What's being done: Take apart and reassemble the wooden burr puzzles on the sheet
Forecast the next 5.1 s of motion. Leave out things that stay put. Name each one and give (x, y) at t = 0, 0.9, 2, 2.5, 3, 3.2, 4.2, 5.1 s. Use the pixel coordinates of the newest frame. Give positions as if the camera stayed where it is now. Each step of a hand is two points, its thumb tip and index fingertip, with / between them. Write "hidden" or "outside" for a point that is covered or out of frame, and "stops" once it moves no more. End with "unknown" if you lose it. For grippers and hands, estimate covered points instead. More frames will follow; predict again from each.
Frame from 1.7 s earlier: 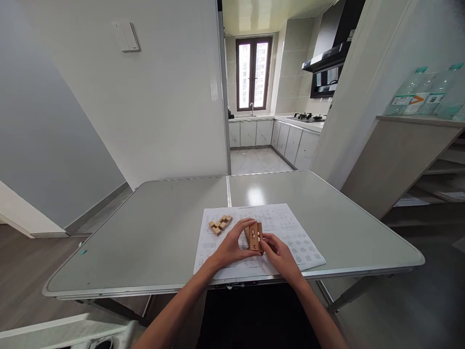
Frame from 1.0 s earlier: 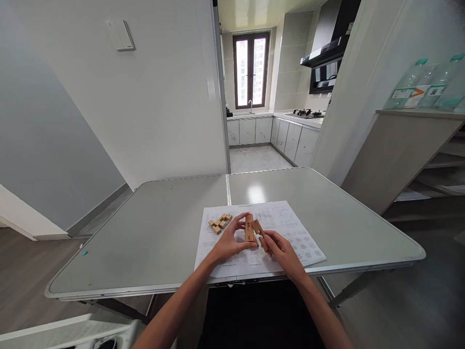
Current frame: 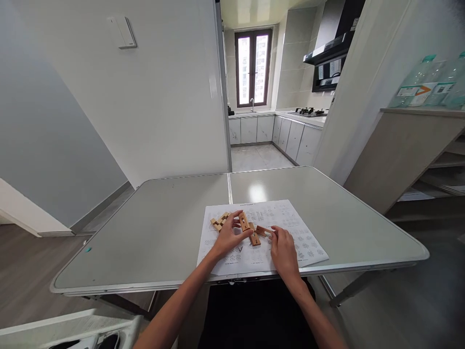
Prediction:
dark brown wooden burr puzzle: (245, 223) (245, 225) (252, 225) (252, 228) stops
left hand: (252, 231)/(244, 212) (254, 235)/(245, 212) (255, 240)/(248, 208) (256, 246)/(253, 213) (255, 247)/(253, 213) (255, 247)/(254, 214) (256, 247)/(256, 215) (251, 230)/(253, 211)
right hand: (274, 233)/(269, 229) (258, 248)/(255, 246) (270, 233)/(261, 236) stops

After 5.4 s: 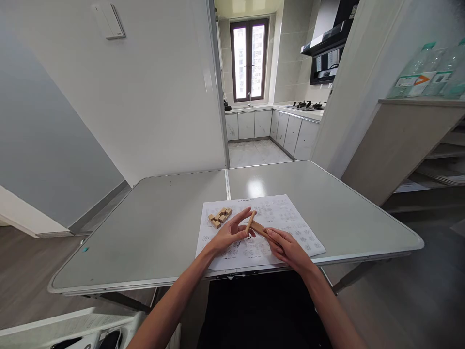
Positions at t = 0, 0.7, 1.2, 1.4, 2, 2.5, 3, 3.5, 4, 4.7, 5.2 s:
dark brown wooden burr puzzle: (253, 225) (256, 230) (256, 229) (256, 230) (253, 230) (247, 224) (245, 223) (247, 226) (247, 228) (244, 234) (241, 233)
brown slotted wooden puzzle piece: (260, 230) hidden hidden hidden hidden (259, 230) (260, 230) (269, 227) (265, 219) (246, 232) hidden
left hand: (249, 233)/(252, 208) (258, 247)/(259, 215) (257, 247)/(257, 214) (251, 228)/(256, 215) (250, 222)/(256, 226) (243, 216)/(246, 228) (242, 216)/(243, 226) (244, 218)/(243, 228) (245, 219)/(245, 229) (248, 226)/(241, 234) (242, 217)/(245, 229)
right hand: (269, 230)/(261, 235) (265, 230)/(257, 235) (267, 229)/(258, 232) (266, 229)/(258, 232) (266, 230)/(258, 230) (268, 229)/(268, 225) (263, 233)/(265, 237) (273, 224)/(272, 225) (270, 221)/(263, 224) (252, 228)/(246, 229) (251, 229)/(249, 228)

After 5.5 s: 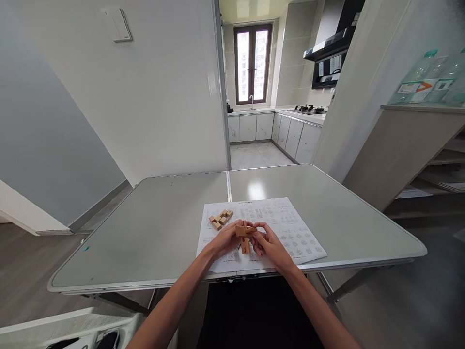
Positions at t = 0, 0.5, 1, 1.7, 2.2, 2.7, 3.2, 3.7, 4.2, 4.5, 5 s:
dark brown wooden burr puzzle: (245, 235) (246, 236) (245, 236) (241, 234) (266, 221) (284, 210) (280, 207) stops
left hand: (244, 220)/(254, 228) (244, 219)/(252, 229) (243, 220)/(249, 233) (243, 217)/(254, 230) (245, 219)/(249, 217) (246, 221)/(249, 220) (250, 223)/(252, 224) (252, 225)/(254, 228) stops
right hand: (255, 230)/(254, 230) (252, 229)/(249, 227) (252, 231)/(247, 231) (250, 234)/(246, 239) (275, 220)/(274, 226) (287, 208)/(291, 213) (278, 222)/(281, 226) (271, 231)/(272, 237) stops

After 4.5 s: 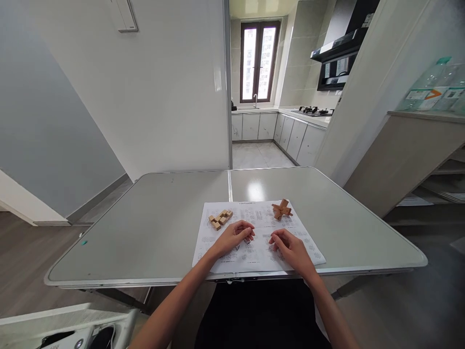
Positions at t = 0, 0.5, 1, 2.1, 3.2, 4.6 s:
light wooden burr puzzle: (220, 219) (220, 219) (220, 219) (226, 221) (230, 234) (231, 271)
left hand: (253, 229)/(255, 232) (254, 231)/(255, 233) (252, 234)/(253, 234) (230, 227)/(224, 223) (223, 250)/(215, 228) (232, 277)/(233, 243)
right hand: (273, 235)/(272, 240) (273, 235)/(272, 240) (273, 235)/(272, 240) (273, 235)/(272, 241) (238, 238)/(240, 227) (241, 276)/(222, 274)

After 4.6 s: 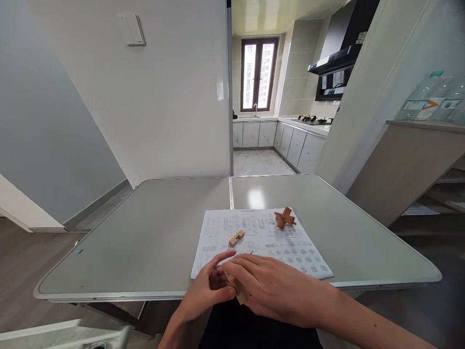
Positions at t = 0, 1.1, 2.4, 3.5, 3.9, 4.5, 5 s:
light wooden burr puzzle: (235, 284) (225, 263) (228, 263) (228, 262) (226, 262) (224, 273) (235, 280)
left hand: (236, 291)/(237, 253) (224, 260)/(232, 265) (224, 258)/(229, 244) (234, 284)/(230, 245) (235, 277)/(231, 246) (229, 289)/(228, 249) (233, 286)/(241, 256)
right hand: (246, 291)/(226, 287) (231, 279)/(222, 247) (228, 252)/(224, 255) (229, 255)/(223, 261) (225, 263)/(221, 266) (229, 266)/(227, 265) (237, 263)/(244, 274)

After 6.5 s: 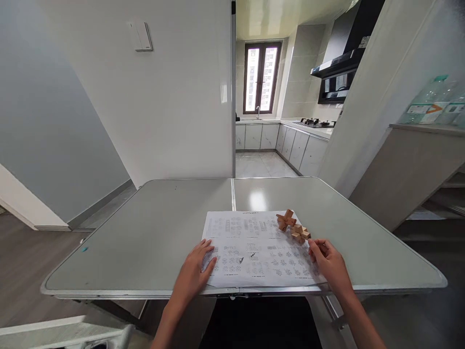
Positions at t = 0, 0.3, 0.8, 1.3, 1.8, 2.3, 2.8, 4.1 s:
right hand: (309, 240)/(311, 246) (309, 240)/(310, 246) (309, 240)/(311, 246) (309, 240)/(311, 246) (310, 240)/(311, 246) (309, 240)/(311, 246) (310, 240)/(311, 246) (291, 218)/(295, 222)

